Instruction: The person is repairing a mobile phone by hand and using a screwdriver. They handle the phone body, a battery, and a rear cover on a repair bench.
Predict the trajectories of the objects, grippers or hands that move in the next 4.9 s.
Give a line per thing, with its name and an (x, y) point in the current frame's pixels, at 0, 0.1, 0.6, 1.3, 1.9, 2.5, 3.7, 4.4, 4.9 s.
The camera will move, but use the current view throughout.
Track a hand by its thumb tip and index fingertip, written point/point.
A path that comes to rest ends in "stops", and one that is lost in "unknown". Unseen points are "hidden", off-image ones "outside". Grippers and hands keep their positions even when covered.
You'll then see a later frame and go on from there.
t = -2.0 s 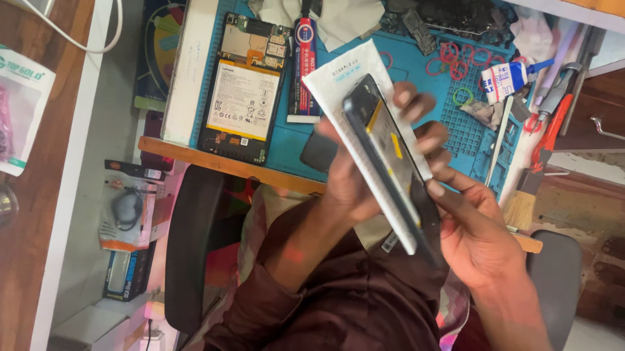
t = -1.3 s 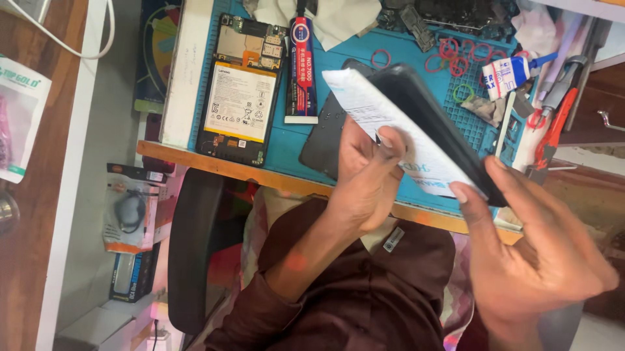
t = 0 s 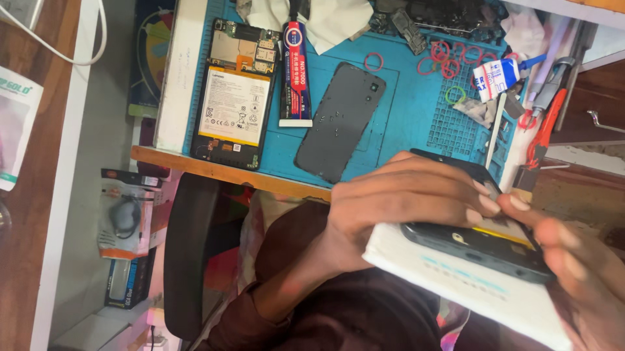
black smartphone with exposed battery: (474, 219) (476, 221) (420, 158) (381, 129) (451, 165) (525, 165) (413, 161) (388, 171) (416, 208)
white packet with diamond logo: (464, 278) (477, 289) (504, 156) (420, 110) stops
left hand: (453, 252)/(463, 215) (460, 258)/(469, 220) (426, 162)/(430, 135) (329, 122)/(325, 76) (383, 166)/(374, 120) (499, 240)/(439, 131) (377, 104)/(399, 87) (378, 161)/(389, 138) (407, 253)/(417, 207)
right hand: (562, 257)/(550, 224) (549, 258)/(555, 243) (557, 180)/(584, 156) (428, 178)/(493, 69) (457, 197)/(546, 104) (593, 194)/(596, 81) (458, 145)/(392, 127) (413, 178)/(404, 110) (430, 239)/(450, 144)

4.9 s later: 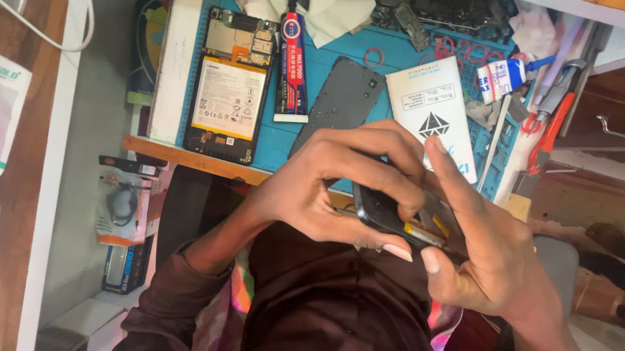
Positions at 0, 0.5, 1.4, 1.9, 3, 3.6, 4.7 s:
black smartphone with exposed battery: (410, 214) (419, 167) (438, 157) (430, 145) (576, 140) (581, 125) (422, 138)
white packet with diamond logo: (432, 122) (432, 122) (432, 122) hidden (425, 95) (425, 119) (407, 147)
left hand: (398, 261)/(411, 214) (433, 196)/(436, 173) (438, 119)/(437, 126) (380, 53)/(428, 64) (429, 157)/(447, 125) (419, 192)/(423, 166) (372, 102)/(367, 100)
right hand: (423, 246)/(449, 149) (449, 205)/(453, 115) (468, 138)/(424, 114) (438, 199)/(433, 98) (622, 129)/(603, 96) outside/(598, 77) (388, 154)/(439, 104)

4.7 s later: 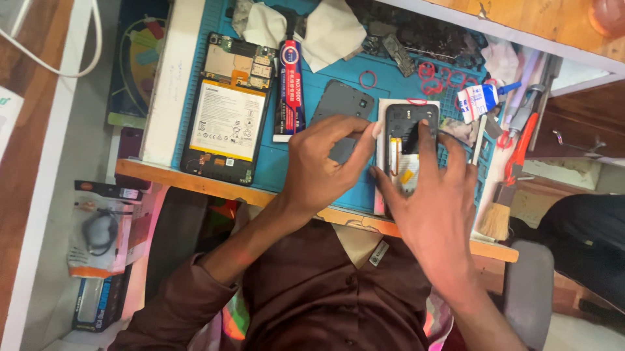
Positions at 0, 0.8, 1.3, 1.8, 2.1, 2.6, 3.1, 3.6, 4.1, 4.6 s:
silver precision screwdriver: (525, 109) (538, 105) (529, 135) (393, 124) (375, 126) (382, 110) (392, 109) stops
left hand: (372, 127)/(368, 125) (342, 135)/(340, 102) (331, 186)/(337, 107) (324, 177)/(333, 112) (324, 177)/(332, 109) (327, 175)/(330, 112) (349, 151)/(344, 117) (349, 138)/(345, 126) stops
right hand: (383, 174)/(429, 127) (526, 130)/(529, 132) (523, 154)/(506, 148) (381, 132)/(407, 86) (365, 132)/(382, 84) (376, 117)/(399, 69) (388, 112)/(426, 69) (389, 113)/(425, 70) (392, 113)/(430, 68) (394, 112)/(434, 68)

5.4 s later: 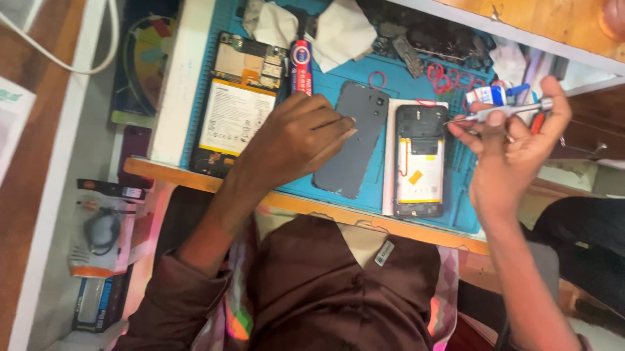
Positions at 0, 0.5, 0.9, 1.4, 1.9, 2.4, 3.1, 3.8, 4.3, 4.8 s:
silver precision screwdriver: (496, 114) (497, 120) (494, 121) (482, 128) (481, 128) (484, 129) (485, 129) (469, 140) (470, 143) (470, 145)
left hand: (347, 136)/(350, 126) (347, 133)/(348, 126) (347, 133)/(345, 127) (347, 134)/(344, 129) (347, 135)/(346, 128) (380, 148)/(382, 136) (423, 114)/(418, 108) (393, 163)/(404, 152) (398, 167)/(411, 152) (396, 170)/(410, 152)
right hand: (495, 111)/(546, 88) (492, 121)/(544, 94) (485, 123)/(539, 95) (481, 127)/(506, 107) (477, 135)/(503, 103) (475, 131)/(505, 101) (469, 136)/(506, 106) (456, 146)/(516, 108) (458, 148)/(520, 112) (457, 152)/(520, 113)

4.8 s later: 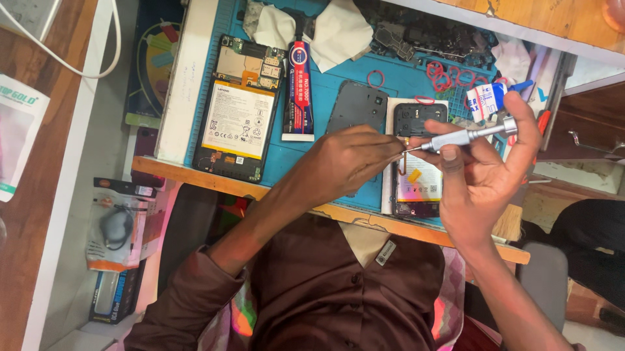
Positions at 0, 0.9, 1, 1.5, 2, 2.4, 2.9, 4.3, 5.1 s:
silver precision screwdriver: (459, 138) (458, 139) (458, 139) (458, 145) (459, 144) (455, 149) (476, 117) (453, 121) (456, 120)
left hand: (388, 165)/(402, 147) (388, 164)/(400, 151) (389, 165)/(401, 151) (391, 165)/(400, 152) (391, 165)/(402, 152) (389, 165)/(400, 153) (381, 150)/(387, 137) stops
right hand: (446, 145)/(508, 105) (445, 143)/(506, 106) (444, 146)/(503, 108) (442, 151)/(497, 117) (444, 150)/(499, 117) (441, 155)/(497, 125) (464, 118)/(522, 87) (451, 128)/(467, 96) (443, 129)/(464, 95)

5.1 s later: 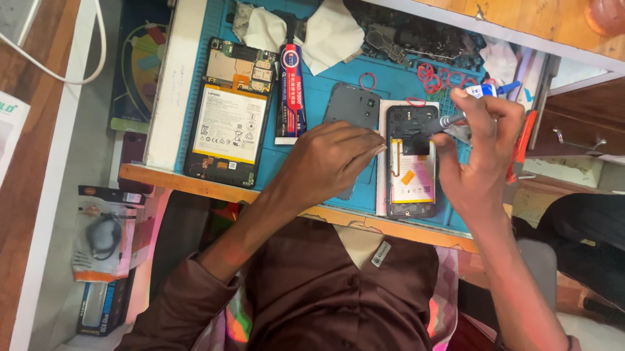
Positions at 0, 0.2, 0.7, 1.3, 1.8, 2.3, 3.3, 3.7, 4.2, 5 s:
silver precision screwdriver: (449, 122) (446, 125) (443, 124) (442, 136) (442, 139) (439, 114) (433, 115) (432, 116) (417, 124) (415, 127)
left hand: (374, 154)/(378, 142) (376, 154)/(378, 142) (377, 159)/(379, 147) (379, 164)/(384, 152) (380, 164)/(385, 152) (365, 128)/(362, 118) (364, 130)/(362, 118) (366, 133)/(365, 120) stops
right hand: (437, 131)/(457, 97) (433, 131)/(458, 96) (432, 130)/(459, 95) (429, 143)/(490, 97) (433, 145)/(491, 102) (429, 115)/(480, 78) (421, 119)/(467, 84) (421, 120)/(466, 85) (415, 129)/(431, 95) (414, 136)/(421, 98)

